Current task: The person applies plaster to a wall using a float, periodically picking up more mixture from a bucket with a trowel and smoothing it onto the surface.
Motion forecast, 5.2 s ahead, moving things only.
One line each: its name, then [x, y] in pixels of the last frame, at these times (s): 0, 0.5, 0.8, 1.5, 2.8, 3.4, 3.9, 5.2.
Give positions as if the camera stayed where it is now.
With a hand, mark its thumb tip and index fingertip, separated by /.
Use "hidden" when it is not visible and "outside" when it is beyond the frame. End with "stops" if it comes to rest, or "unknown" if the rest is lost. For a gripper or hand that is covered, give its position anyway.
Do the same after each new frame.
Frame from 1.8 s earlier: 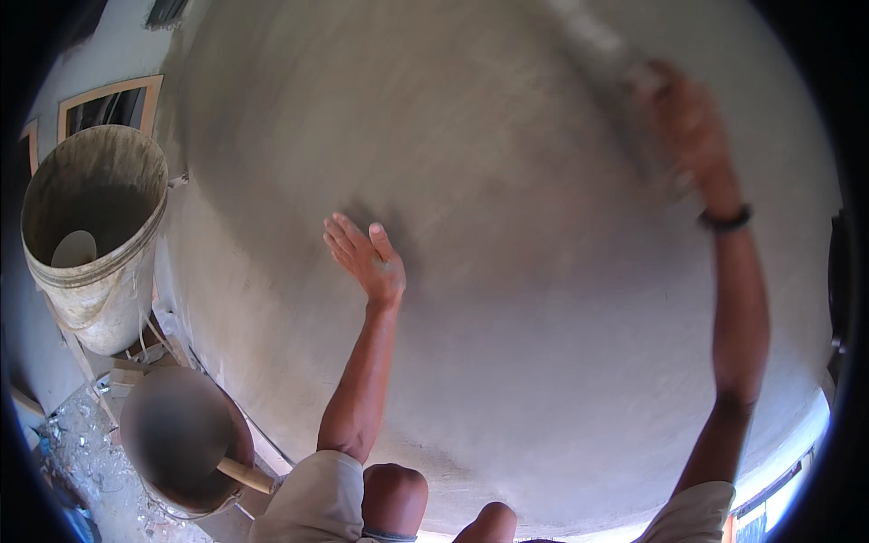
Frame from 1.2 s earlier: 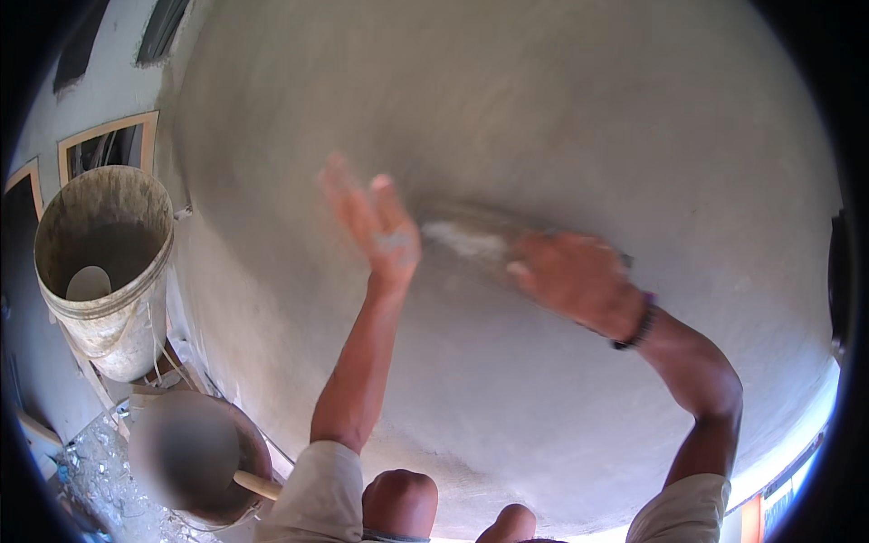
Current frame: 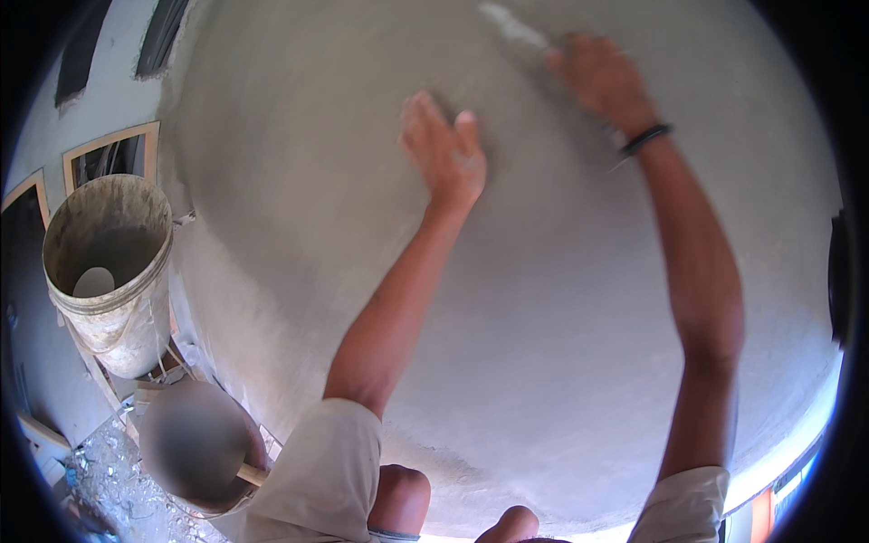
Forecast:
long metal plastering float: [563, 68] [652, 45] [429, 118] [409, 290] [127, 470] [148, 484] [169, 489] [204, 436]
wooden-handled trowel: [244, 472] [244, 472] [244, 472] [244, 472] [230, 444] [235, 425] [234, 433] [233, 419]
left hand: [469, 122]/[424, 101] [379, 240]/[348, 232] [336, 270]/[313, 270] [356, 332]/[353, 323] [109, 481]/[110, 460] [138, 492]/[137, 473] [161, 502]/[166, 489] [187, 450]/[198, 426]
right hand: [561, 62]/[580, 48] [658, 49]/[651, 32] [432, 115]/[447, 106] [412, 293]/[406, 294] [255, 445]/[249, 430] [253, 419]/[254, 417] [260, 440]/[252, 429] [313, 444]/[272, 419]

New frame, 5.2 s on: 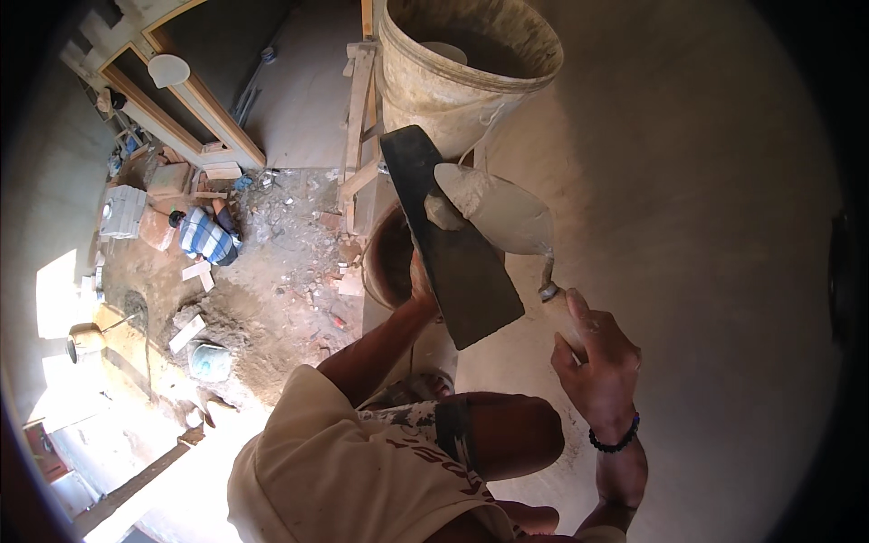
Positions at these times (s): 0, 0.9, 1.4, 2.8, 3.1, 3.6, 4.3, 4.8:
long metal plastering float: [451, 242] [578, 270] [573, 283] [819, 187] hidden hidden [576, 262] [628, 241]
wooden-handled trowel: [532, 258] [471, 285] stops
left hand: [424, 239]/[453, 231] [549, 257]/[578, 270] [557, 267]/[573, 273] unknown
right hand: [570, 339]/[575, 292] [531, 328]/[535, 316] [527, 490]/[535, 478] outside outside outside outside outside

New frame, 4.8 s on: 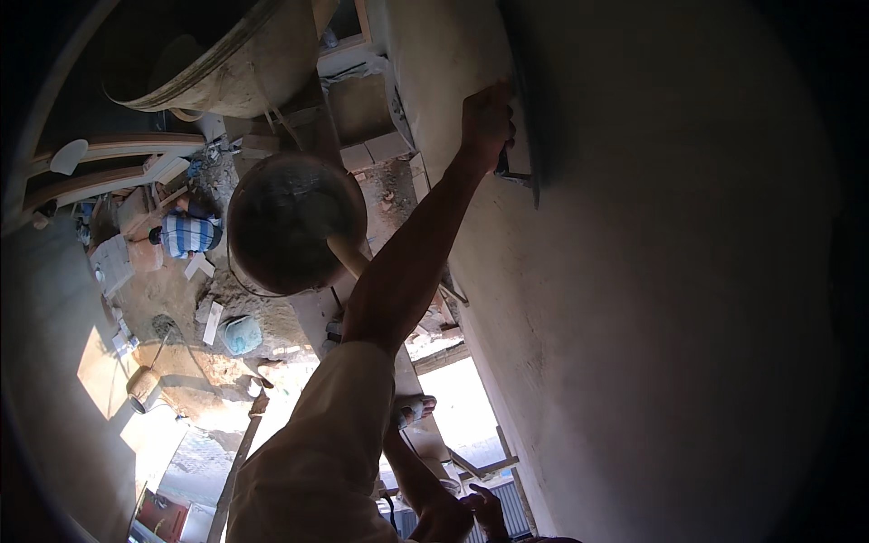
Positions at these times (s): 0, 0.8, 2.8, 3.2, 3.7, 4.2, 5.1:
long metal plastering float: [524, 115] hidden [523, 161] [813, 307] [500, 171] hidden hidden
right hand: [470, 495]/[469, 486] [529, 520]/[528, 509] [486, 493]/[485, 483] [506, 517]/[505, 507] [508, 498]/[507, 486] [519, 528]/[519, 516] outside/[539, 534]

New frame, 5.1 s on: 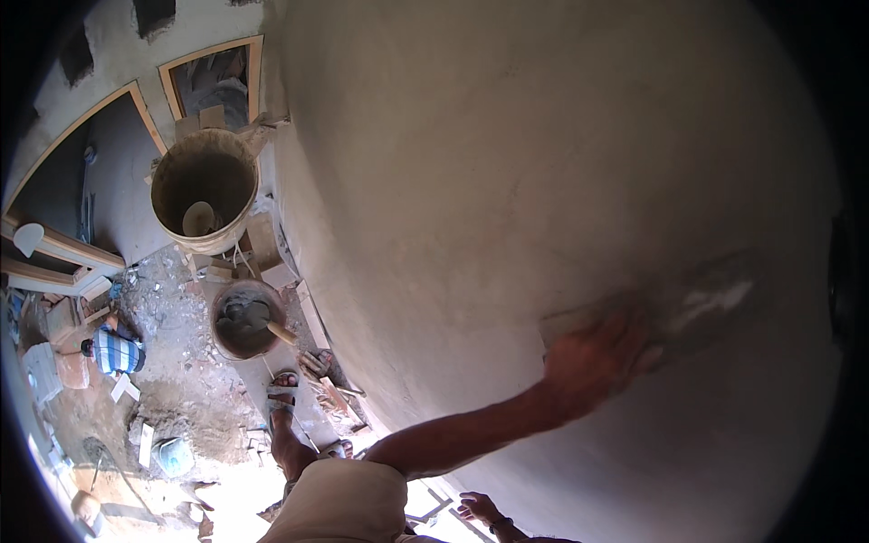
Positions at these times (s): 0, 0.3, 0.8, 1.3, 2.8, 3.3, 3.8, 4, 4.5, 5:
long metal plastering float: [649, 315] [468, 281] [702, 269] [515, 277] [783, 350] [525, 196] [459, 220] [564, 169] [621, 373] [744, 385]
left hand: [650, 354]/[640, 321] [454, 272]/[458, 278] [680, 295]/[661, 268] [496, 253]/[508, 285] [772, 378]/[779, 327] [519, 188]/[504, 191] [446, 208]/[444, 218] [557, 163]/[539, 162] [608, 394]/[597, 367] [723, 416]/[723, 386]
right hand: [462, 501]/[460, 497] [459, 476]/[455, 468] [469, 511]/[466, 504] [468, 492]/[463, 482] [491, 496]/[486, 490] [492, 496]/[487, 487] [492, 472]/[486, 459] [492, 487]/[487, 475] [488, 497]/[484, 486] [483, 533]/[480, 526]

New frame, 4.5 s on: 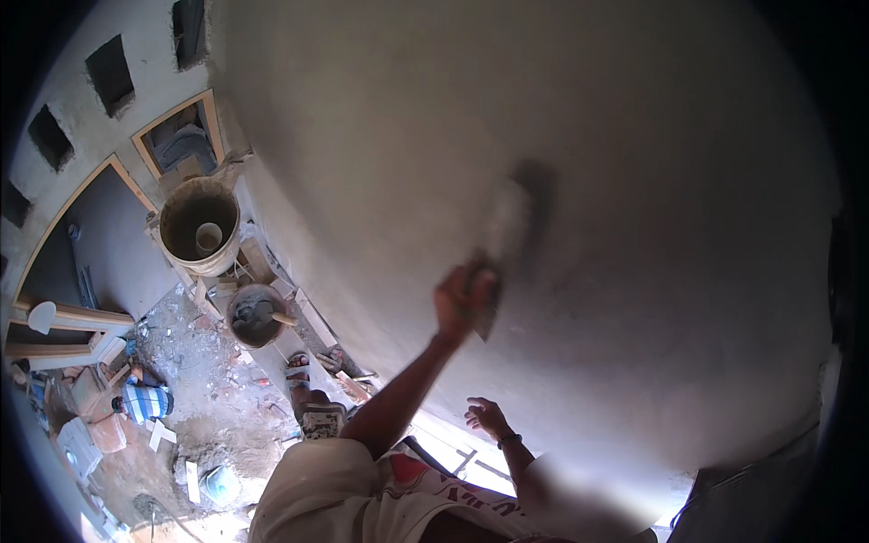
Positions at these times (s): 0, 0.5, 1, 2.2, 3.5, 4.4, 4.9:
long metal plastering float: [497, 258] [614, 242] [580, 186] [779, 335] [512, 363] [509, 329] [425, 111]
left hand: [488, 275]/[477, 258] [601, 272]/[587, 246] [576, 210]/[546, 175] [770, 367]/[777, 358] [501, 378]/[523, 365] [504, 339]/[492, 316] [412, 102]/[416, 114]
right hand: [470, 408]/[467, 401] [484, 451]/[481, 446] [491, 428]/[488, 422] [478, 460]/[475, 455] [475, 448]/[471, 444] [484, 440]/[479, 437] [481, 419]/[477, 414]

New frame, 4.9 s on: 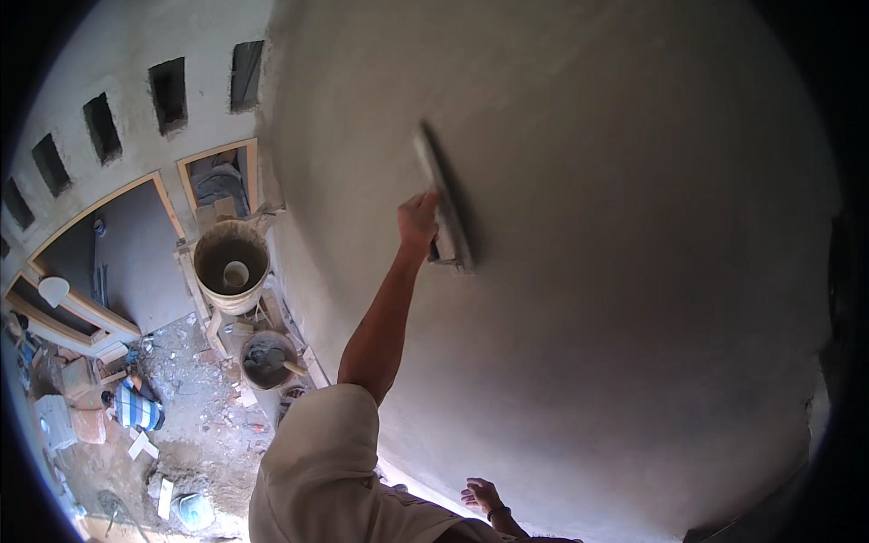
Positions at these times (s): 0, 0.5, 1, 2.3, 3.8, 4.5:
long metal plastering float: [445, 201] [617, 310] [671, 184] [567, 435] [428, 453] [353, 404]
left hand: [435, 192]/[438, 203] [606, 333]/[606, 298] [662, 217]/[656, 174] [550, 445]/[575, 437] [425, 456]/[427, 455] [340, 398]/[347, 395]
right hand: [468, 485]/[465, 480] [462, 469]/[458, 467] [457, 505]/[455, 502] [470, 513]/[467, 509] [417, 501]/[415, 492] [355, 434]/[352, 425]

